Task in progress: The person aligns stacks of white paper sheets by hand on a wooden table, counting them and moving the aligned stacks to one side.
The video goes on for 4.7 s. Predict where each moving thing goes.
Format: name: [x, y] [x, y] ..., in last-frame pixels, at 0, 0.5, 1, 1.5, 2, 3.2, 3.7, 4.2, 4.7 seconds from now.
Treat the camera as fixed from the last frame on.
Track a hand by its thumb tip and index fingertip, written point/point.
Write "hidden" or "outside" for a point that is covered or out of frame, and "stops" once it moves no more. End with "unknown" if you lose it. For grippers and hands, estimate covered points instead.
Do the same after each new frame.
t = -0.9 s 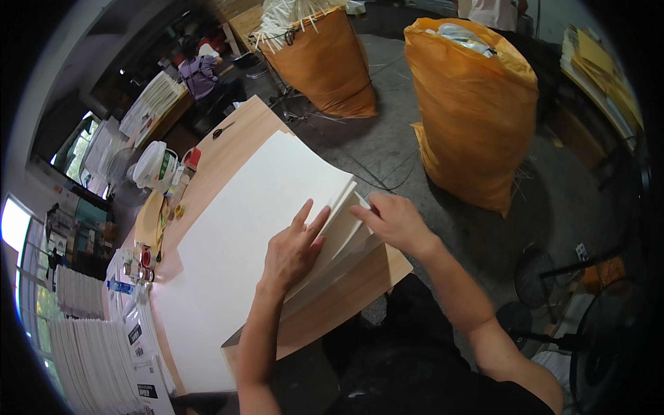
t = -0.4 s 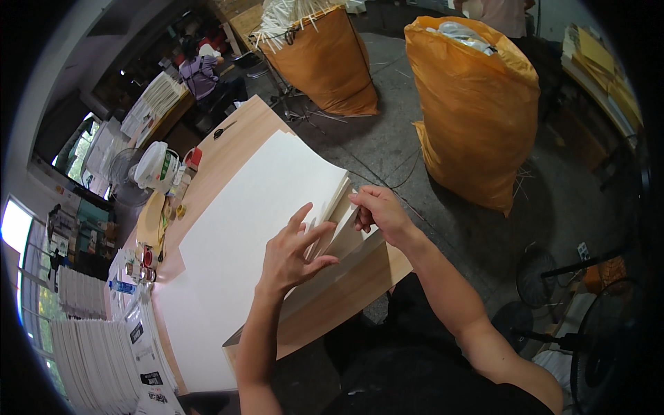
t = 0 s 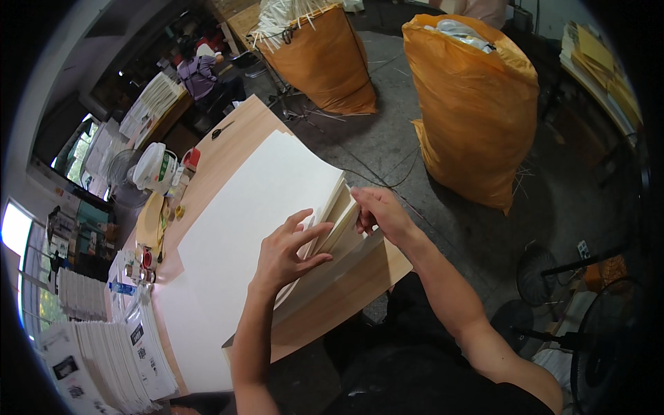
batch of white paper sheets: [258, 223] [259, 222] [259, 223] [259, 223] [263, 221] [265, 224] [265, 231] [257, 264] [180, 343]
left hand: [329, 258]/[328, 226] [321, 245]/[330, 227] [322, 247]/[328, 226] [327, 254]/[329, 229] [324, 253]/[329, 229] [327, 262]/[333, 231] [224, 342]/[217, 332] [258, 344]/[268, 331] [229, 401]/[217, 391]
right hand: [354, 190]/[360, 211] [350, 196]/[360, 212] [351, 198]/[359, 214] [352, 194]/[361, 211] [352, 195]/[361, 211] [335, 265]/[335, 251] [327, 288]/[341, 258] [345, 229]/[349, 222] [230, 302]/[231, 266]

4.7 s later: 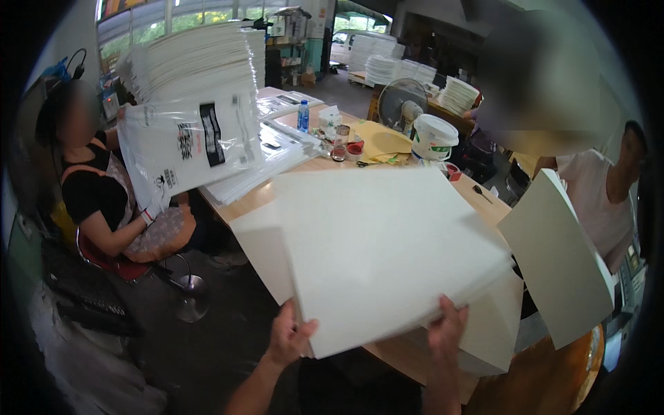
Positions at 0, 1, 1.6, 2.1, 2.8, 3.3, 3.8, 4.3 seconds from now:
batch of white paper sheets: [382, 254] [317, 247] stops
left hand: [313, 321]/[308, 297] [225, 281]/[219, 276] [346, 256]/[351, 246] [336, 265]/[340, 259] [311, 254]/[315, 247] [546, 312]/[552, 309] [547, 319]/[553, 306] [541, 329]/[553, 308]
right hand: [442, 298]/[459, 284] [372, 385]/[366, 386] outside [444, 399]/[439, 403] outside [565, 345]/[555, 358] [585, 308]/[576, 324] [587, 309]/[580, 325]

